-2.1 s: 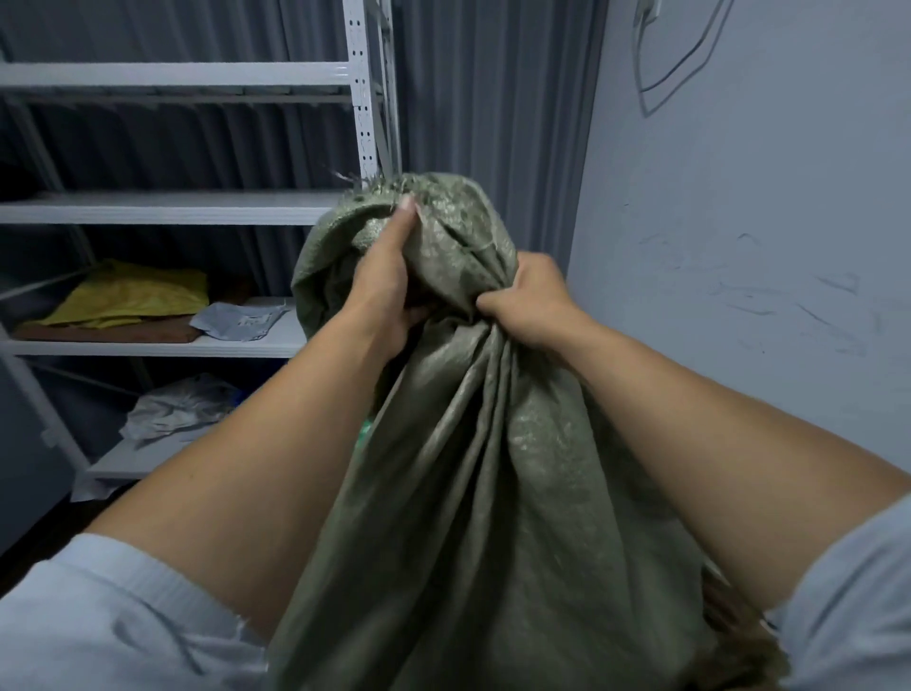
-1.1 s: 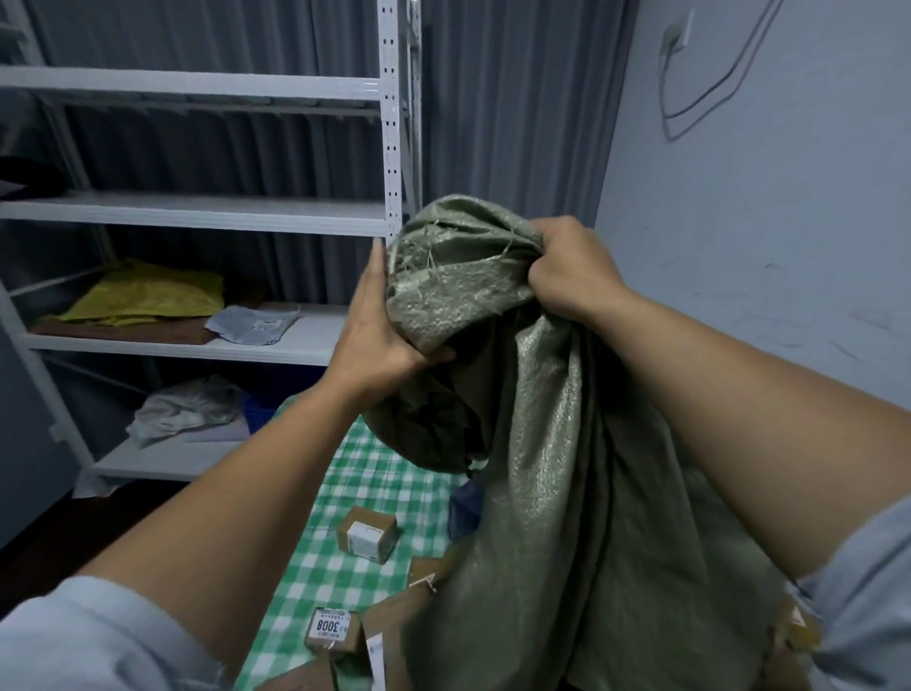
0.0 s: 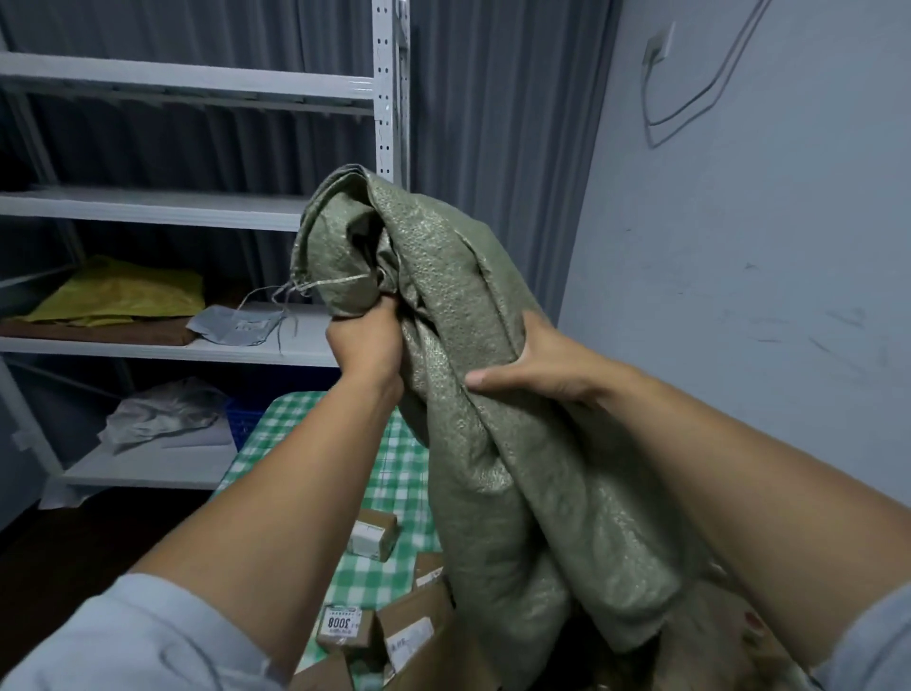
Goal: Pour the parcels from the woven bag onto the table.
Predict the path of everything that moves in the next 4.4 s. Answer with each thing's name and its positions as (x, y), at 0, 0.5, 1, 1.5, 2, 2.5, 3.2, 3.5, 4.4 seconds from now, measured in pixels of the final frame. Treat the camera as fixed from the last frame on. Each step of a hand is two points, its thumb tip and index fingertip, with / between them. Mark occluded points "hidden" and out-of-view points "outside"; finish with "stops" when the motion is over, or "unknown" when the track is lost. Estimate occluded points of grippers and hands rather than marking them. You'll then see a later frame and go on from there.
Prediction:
green woven bag: (491, 399) (467, 405) (416, 387) (389, 433) (363, 438) (393, 473) (420, 474) (386, 459) (256, 471)
left hand: (400, 295)/(393, 300) (393, 327)/(385, 326) (383, 369)/(382, 359) (368, 391)/(368, 378) (340, 417)/(349, 408) (368, 445)/(382, 443) (429, 480)/(422, 437) (383, 463)/(377, 432) (255, 423)/(277, 432)
right hand: (458, 388)/(497, 324) (512, 340)/(508, 331) (444, 294)/(441, 283) (332, 374)/(361, 349) (386, 427)/(424, 349) (396, 468)/(392, 442) (408, 414)/(402, 406) (372, 402)/(385, 404) (247, 471)/(282, 442)

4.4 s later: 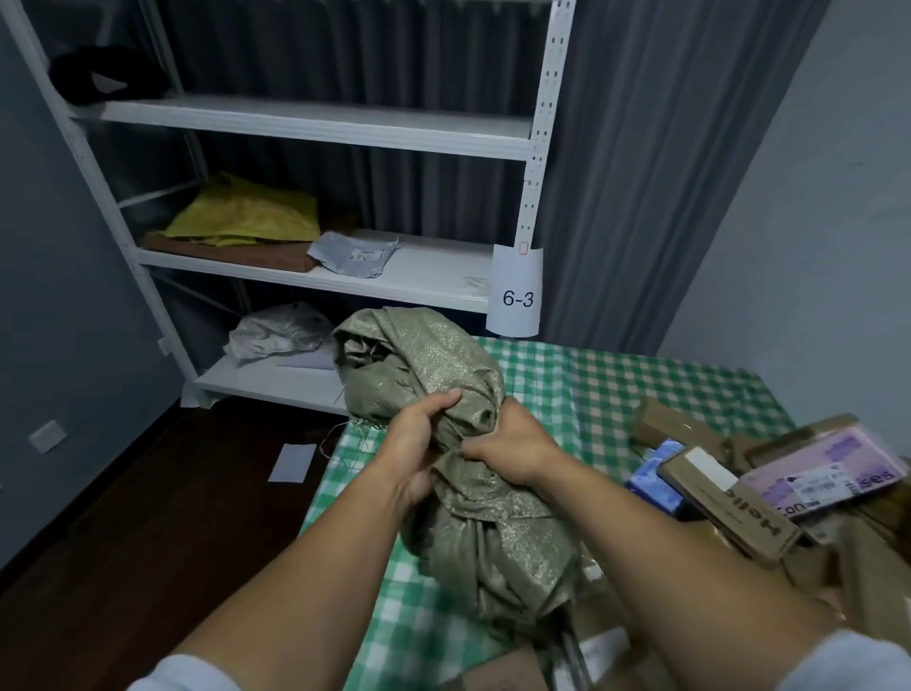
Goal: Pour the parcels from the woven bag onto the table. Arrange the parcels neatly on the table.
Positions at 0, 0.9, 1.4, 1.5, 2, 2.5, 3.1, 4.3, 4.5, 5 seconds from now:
green woven bag: (458, 449) (432, 388) (419, 376) (432, 383) (475, 391) (487, 353) (464, 368) stops
dark brown taped flat parcel: (501, 674) (501, 674) (501, 674) (501, 674) (501, 674) (501, 674) (501, 674) (501, 674) (501, 674) outside
left hand: (461, 394)/(478, 404) (409, 384)/(404, 390) (402, 380)/(396, 392) (409, 393)/(407, 405) (425, 384)/(433, 398) (439, 357)/(437, 364) (431, 378)/(427, 379) (488, 453)/(496, 448) (496, 522)/(504, 517) (459, 664)/(446, 646)
right hand: (454, 450)/(476, 414) (420, 437)/(425, 366) (412, 367)/(412, 402) (412, 374)/(411, 404) (464, 387)/(470, 400) (478, 342)/(489, 355) (504, 394)/(506, 394) (561, 450)/(562, 447) (570, 525)/(567, 524) outside/(528, 686)

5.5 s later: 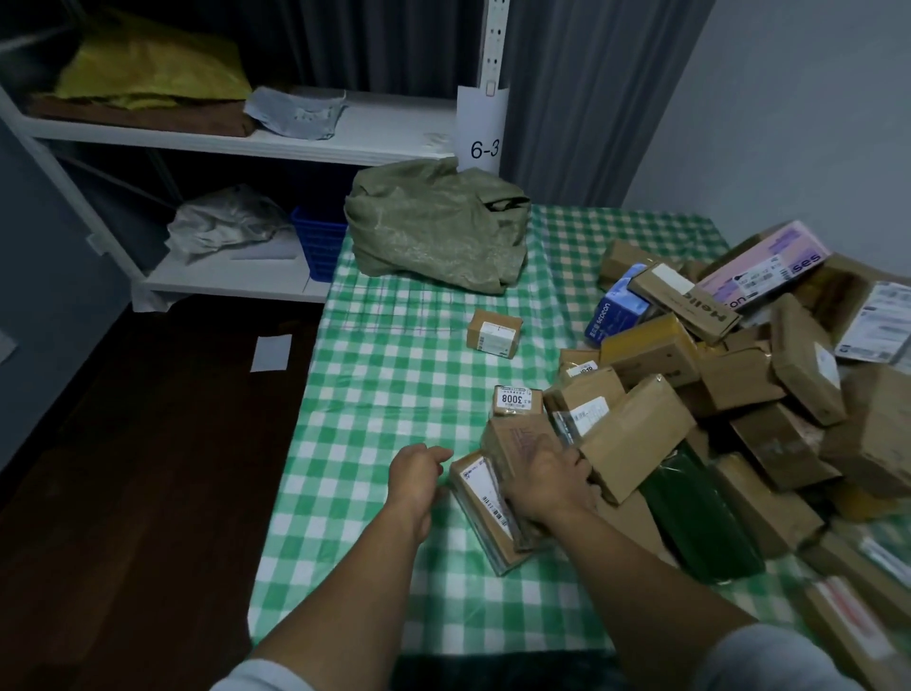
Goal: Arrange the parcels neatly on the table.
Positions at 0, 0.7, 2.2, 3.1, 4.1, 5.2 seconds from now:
dark brown taped flat parcel: (518, 470) (434, 458) (307, 525) (280, 575) (281, 561) (281, 561)
wide cardboard parcel with large white label: (488, 510) (488, 510) (488, 510) (488, 510) (496, 490) (399, 533)
left hand: (448, 453)/(438, 448) (416, 460)/(421, 441) (291, 534)/(294, 529) (263, 577)/(258, 576) (438, 507)/(410, 497) (371, 511)/(375, 506)
right hand: (498, 482)/(540, 445) (475, 450)/(458, 463) (320, 533)/(320, 532) (317, 586)/(325, 581) (470, 524)/(538, 471) (445, 555)/(408, 461)

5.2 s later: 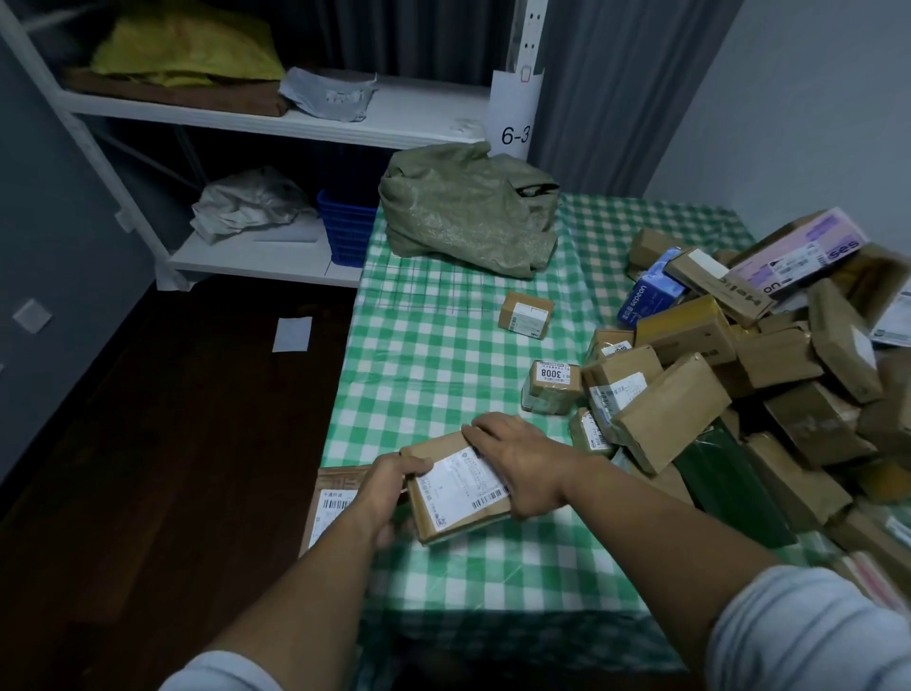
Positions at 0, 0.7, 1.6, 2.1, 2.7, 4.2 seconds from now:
wide cardboard parcel with large white label: (458, 487) (461, 444) (427, 505) (417, 530) (416, 533) (420, 521)
slim tan parcel with white label: (672, 412) (672, 412) (672, 412) (672, 412) (672, 412) (689, 402)
left hand: (429, 468)/(431, 465) (423, 452)/(431, 457) (330, 519)/(323, 502) (331, 553)/(315, 528) (373, 482)/(352, 450) (661, 440)/(652, 424)
right hand: (501, 510)/(463, 423) (484, 433)/(499, 434) (417, 507)/(436, 515) (428, 545)/(430, 550) (455, 507)/(475, 504) (651, 396)/(696, 420)

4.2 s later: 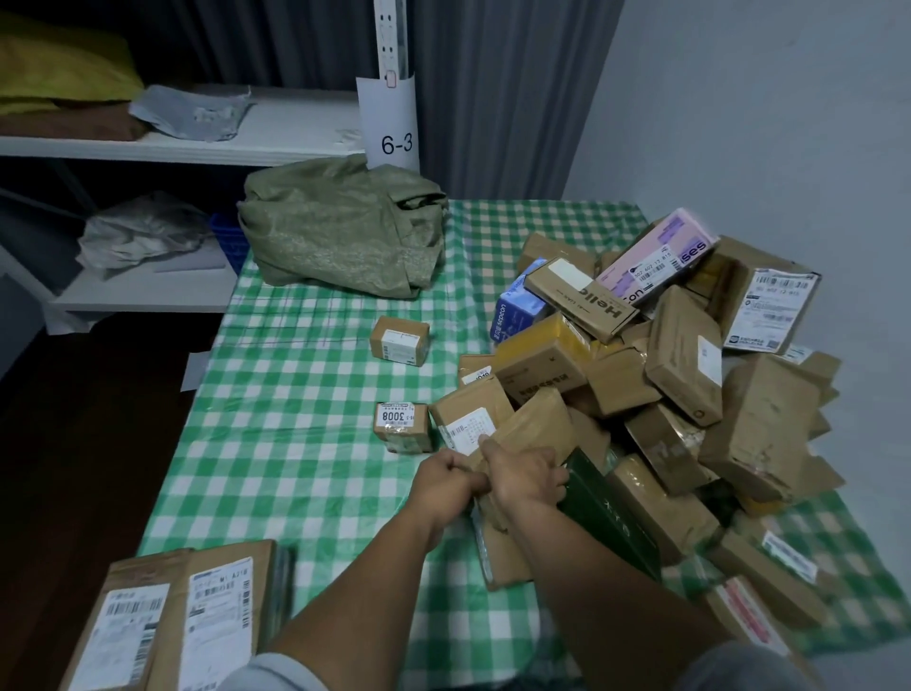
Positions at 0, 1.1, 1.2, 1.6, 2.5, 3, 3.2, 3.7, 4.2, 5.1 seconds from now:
slim tan parcel with white label: (527, 442) (449, 470) (407, 498) (337, 584) (315, 629) (310, 631) (315, 625) stops
cardboard box with blue-marked white label: (471, 417) (471, 417) (471, 417) (471, 417) (471, 417) (471, 417) (471, 417) (473, 432) (475, 429) (410, 541)
left hand: (486, 494)/(475, 476) (405, 512)/(405, 498) (371, 538)/(371, 510) (234, 585)/(230, 590) (239, 624)/(246, 593) (246, 611)/(245, 586) (285, 569)/(276, 546) (417, 488)/(412, 469) (426, 484)/(423, 466) (359, 516)/(373, 526)
right hand: (485, 439)/(544, 458) (480, 484)/(470, 474) (439, 501)/(431, 495) (372, 587)/(366, 576) (360, 646)/(356, 641) (355, 641)/(356, 635) (378, 585)/(394, 576) (467, 463)/(519, 437) (451, 462)/(518, 411) (425, 556)/(415, 554)

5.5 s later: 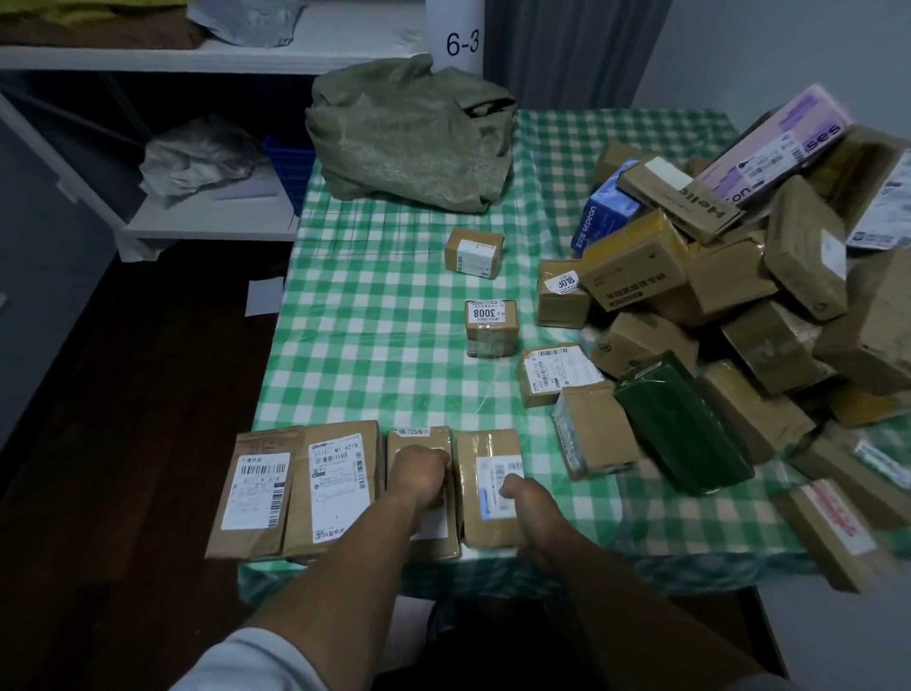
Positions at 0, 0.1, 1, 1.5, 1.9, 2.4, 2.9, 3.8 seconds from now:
cardboard box with blue-marked white label: (491, 487) (488, 478) (474, 411) (369, 344) (302, 367) (302, 385) (283, 394) (283, 394)
left hand: (443, 466)/(449, 469) (444, 465)/(450, 469) (453, 410)/(457, 399) (346, 355)/(350, 344) (250, 374)/(264, 359) (249, 392)/(248, 391) (288, 325)/(287, 313) (390, 352)/(390, 342)
right hand: (502, 487)/(495, 492) (499, 488)/(496, 494) (479, 416)/(481, 407) (380, 355)/(366, 350) (293, 377)/(286, 368) (296, 393)/(298, 398) (384, 347)/(389, 352) (481, 350)/(493, 324)

